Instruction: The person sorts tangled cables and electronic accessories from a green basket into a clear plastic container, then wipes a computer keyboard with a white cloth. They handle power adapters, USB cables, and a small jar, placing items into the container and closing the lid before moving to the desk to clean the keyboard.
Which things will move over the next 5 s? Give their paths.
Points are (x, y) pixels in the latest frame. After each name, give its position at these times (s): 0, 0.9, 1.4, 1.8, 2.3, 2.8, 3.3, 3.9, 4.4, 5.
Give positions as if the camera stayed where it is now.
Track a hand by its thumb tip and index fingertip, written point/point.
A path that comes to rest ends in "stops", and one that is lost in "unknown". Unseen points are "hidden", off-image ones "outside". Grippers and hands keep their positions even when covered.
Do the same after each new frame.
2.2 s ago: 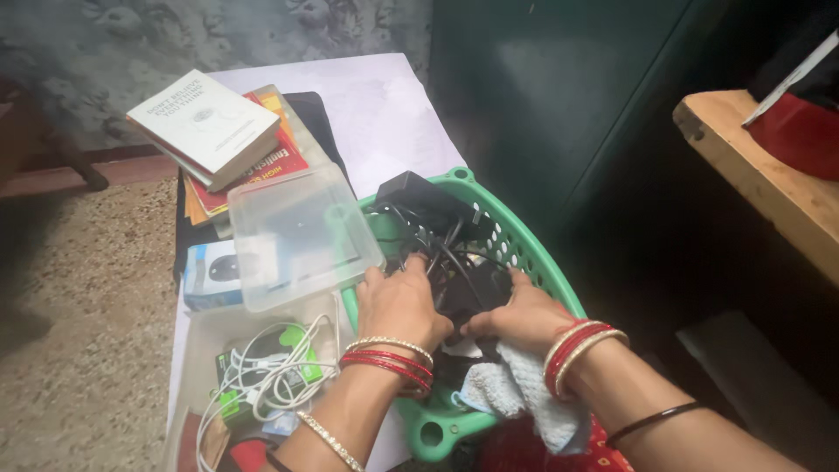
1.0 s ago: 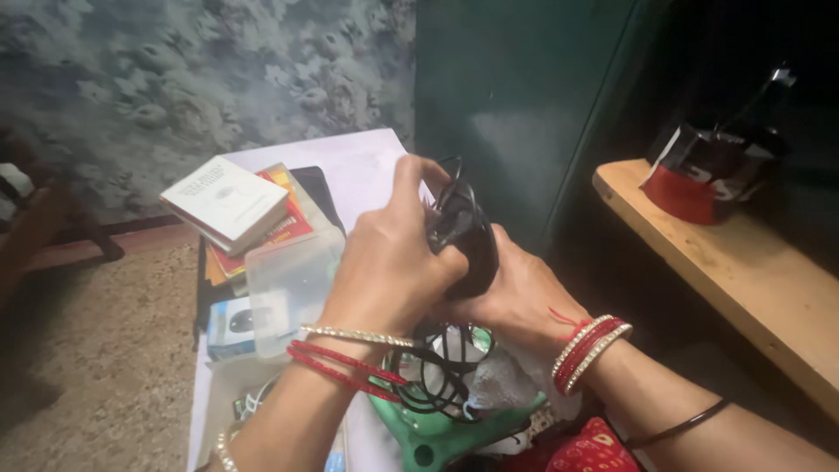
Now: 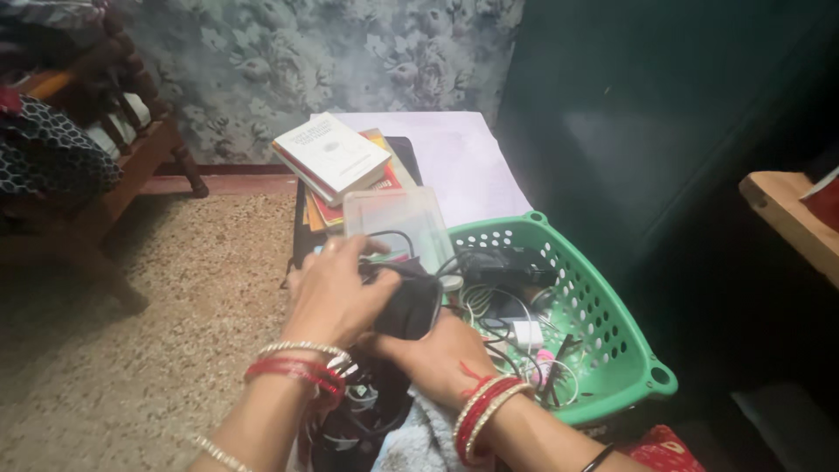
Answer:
black power adapter with tangled cables: (404, 305) (461, 287) (556, 277) (538, 297) (546, 308) (543, 319) (533, 304) (536, 306) (532, 313) (541, 317)
pale blue-white knitted cloth: (422, 439) (541, 388) (642, 360) (600, 374) (615, 388) (602, 358) (574, 376) (584, 386) hidden hidden
left hand: (388, 278)/(377, 248) (456, 210)/(406, 170) (538, 198)/(502, 174) (542, 263)/(507, 221) (541, 333)/(503, 243) (533, 363)/(480, 256) (497, 362)/(486, 259) (489, 424)/(475, 303) (484, 348)/(484, 310) (537, 281)/(522, 229)
right hand: (365, 344)/(395, 325) (494, 228)/(464, 267) (566, 208)/(556, 251) (544, 270)/(570, 264) (539, 291)/(569, 291) (555, 293)/(584, 284) (554, 320)/(533, 288) (555, 350)/(536, 303) (571, 356)/(556, 337) (548, 283)/(549, 238)

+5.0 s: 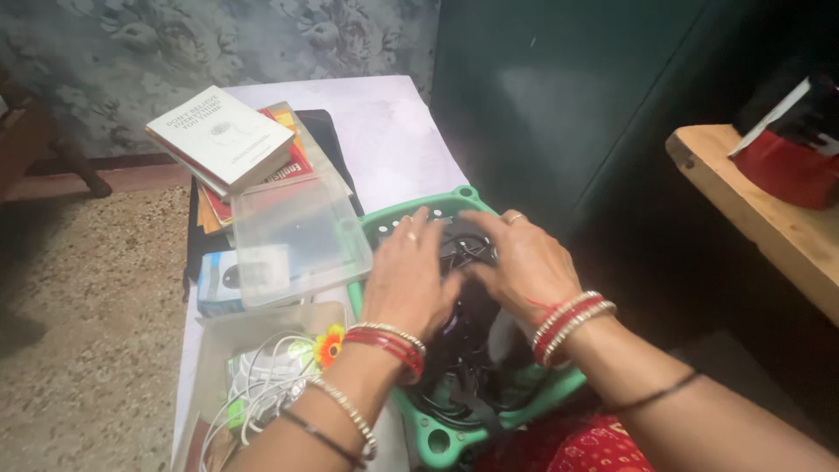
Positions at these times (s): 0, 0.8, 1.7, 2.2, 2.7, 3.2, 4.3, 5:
black power adapter with tangled cables: (465, 315) (463, 314) (471, 310) (468, 303) (481, 298) (480, 299) (476, 289) (476, 289)
pale blue-white knitted cloth: hidden hidden (497, 376) (552, 363) (502, 376) (509, 370) (801, 342) (646, 370)
small black and red jar: (793, 148) (793, 148) (793, 148) (793, 148) (793, 148) (793, 148) (802, 166) (587, 202)
round black and red jar lid: hidden hidden hidden hidden hidden hidden outside (593, 161)
left hand: (459, 274)/(437, 216) (434, 355)/(425, 269) (419, 429)/(435, 322) (421, 409)/(430, 331) (436, 317)/(445, 270) (466, 394)/(445, 263) outside/(796, 64) (625, 235)/(592, 150)
right hand: (470, 276)/(468, 224) (484, 353)/(447, 262) (499, 417)/(464, 359) (463, 392)/(455, 364) (475, 337)/(481, 303) (503, 334)/(492, 289) outside (617, 245)/(649, 154)

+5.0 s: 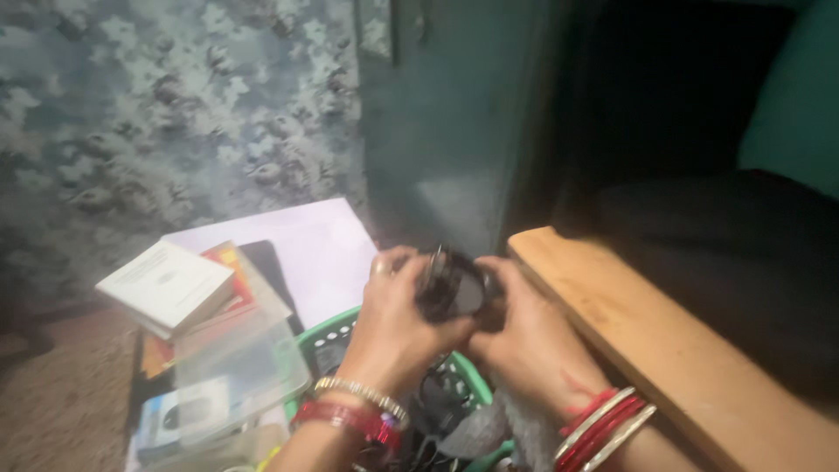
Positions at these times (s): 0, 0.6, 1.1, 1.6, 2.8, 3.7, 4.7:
pale blue-white knitted cloth: (505, 430) outside outside outside outside outside outside
small black and red jar: (459, 299) (382, 429) (376, 431) (367, 434) outside outside outside
round black and red jar lid: (439, 275) (366, 404) (323, 378) (261, 393) hidden hidden hidden
black lanyard with white lettering: hidden hidden hidden hidden hidden (143, 436) outside
left hand: (468, 326)/(438, 267) (379, 452)/(370, 389) (353, 387)/(345, 394) (282, 406)/(255, 417) outside outside/(187, 449) outside
right hand: (465, 334)/(480, 263) (379, 450)/(391, 408) (370, 461)/(383, 409) outside/(376, 426) outside (181, 368)/(178, 375) (230, 452)/(243, 422)

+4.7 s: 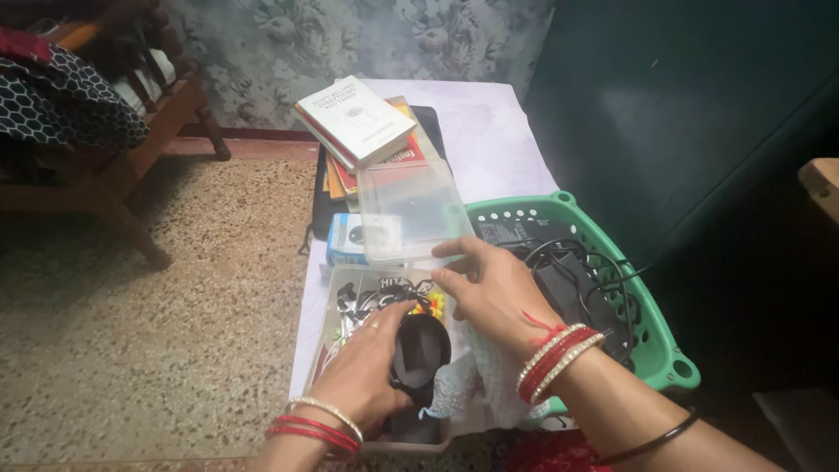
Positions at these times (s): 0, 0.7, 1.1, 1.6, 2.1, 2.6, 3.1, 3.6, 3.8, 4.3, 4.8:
pale blue-white knitted cloth: (478, 380) (497, 370) (488, 364) (460, 401) (520, 355) (519, 357) (513, 370) (511, 376) (504, 374) (486, 379) (428, 455)
small black and red jar: (418, 354) (347, 320) (349, 324) (324, 293) (388, 334) (390, 319) (401, 306) (384, 371) (368, 364) (348, 385) (365, 387)
round black and red jar lid: hidden hidden hidden (409, 322) (393, 316) (391, 296) (401, 287) (398, 345) (384, 344) (352, 383) (368, 382)
left hand: (408, 393)/(410, 301) (370, 335)/(318, 295) (374, 341)/(322, 299) (367, 307)/(289, 267) (415, 366)/(359, 287) (424, 341)/(373, 280) (407, 317)/(378, 269) (347, 391)/(368, 294) (326, 390)/(350, 330) (333, 330)/(342, 319) (363, 335)/(355, 336)
right hand: (438, 274)/(440, 255) (389, 417)/(368, 414) (371, 409)/(358, 404) (424, 298)/(439, 289) (383, 350)/(394, 298) (396, 307)/(392, 260) (390, 303)/(412, 259) (373, 391)/(404, 294) (361, 397)/(388, 298) (333, 422)/(357, 327) (351, 402)/(365, 345)

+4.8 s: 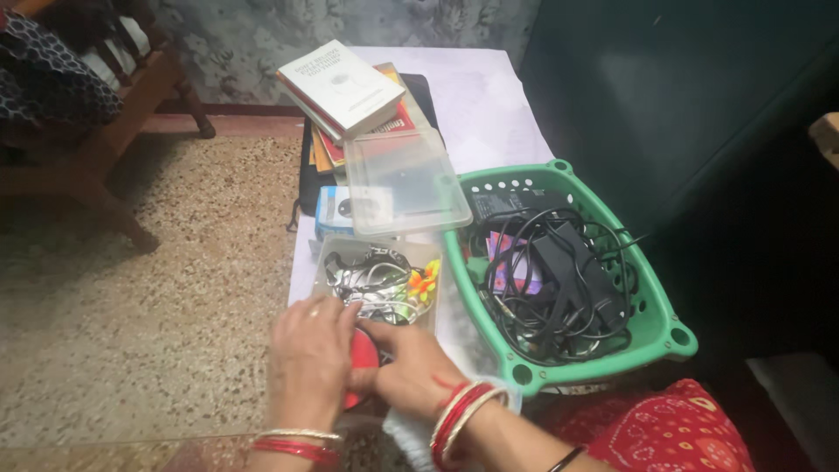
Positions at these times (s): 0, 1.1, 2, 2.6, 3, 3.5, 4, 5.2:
black power adapter with tangled cables: (560, 279) (560, 279) (566, 251) (594, 240) stops
pale blue-white knitted cloth: (422, 430) (455, 364) hidden hidden hidden hidden hidden hidden
small black and red jar: (357, 364) (355, 359) (339, 353) (338, 362) (333, 363) (365, 280) (467, 220) (458, 220)
round black and red jar lid: (361, 359) (359, 355) (343, 354) (353, 322) (360, 299) (370, 270) (472, 215) (462, 213)
green plastic basket: (561, 273) (561, 273) (561, 273) (566, 267) (567, 270) (575, 267) (583, 266) (596, 264)
left hand: (353, 312)/(345, 313) (318, 284)/(285, 259) (515, 301)/(502, 258) (418, 357)/(359, 282) (377, 404)/(356, 298) (415, 310)/(341, 236) (499, 262)/(453, 178) (491, 249)/(435, 195)
right hand: (342, 380)/(356, 322) (437, 288)/(444, 287) (568, 303)/(543, 243) (459, 286)/(469, 251) (462, 293)/(485, 296) (468, 280)/(490, 291) (481, 279)/(502, 285) (488, 265)/(510, 276)

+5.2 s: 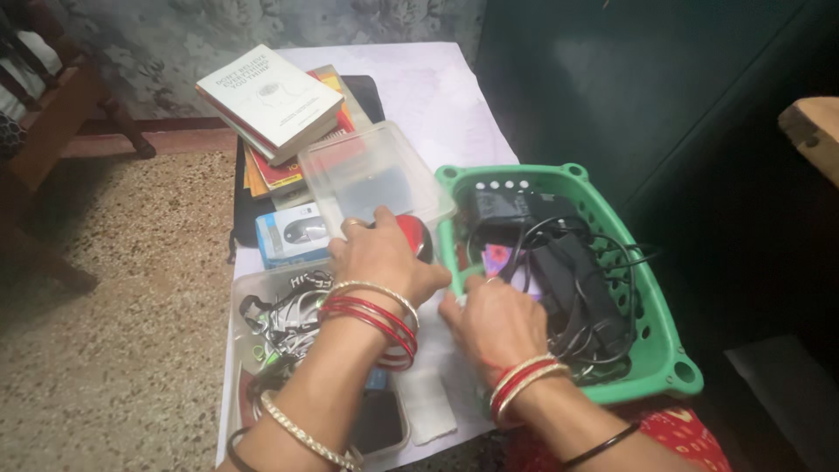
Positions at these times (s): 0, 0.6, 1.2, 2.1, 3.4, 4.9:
pale blue-white knitted cloth: hidden hidden (438, 290) hidden hidden (413, 426)
small black and red jar: (406, 246) (407, 259) (402, 264) (395, 271) (389, 275) (389, 288)
round black and red jar lid: (412, 237) (409, 251) (402, 246) (397, 254) (390, 259) (387, 268)
clear plastic container lid: (375, 181) (375, 181) (375, 181) (375, 181) (401, 159) (261, 403)
left hand: (445, 279)/(379, 220) (425, 281)/(385, 213) (386, 263)/(363, 206) (337, 241)/(326, 201) (368, 191)/(360, 183) (228, 384)/(204, 387)
right hand: (444, 295)/(470, 303) (448, 305)/(474, 310) (434, 289)/(432, 245) (410, 291)/(382, 243) (403, 290)/(382, 238) (366, 383)/(384, 324)

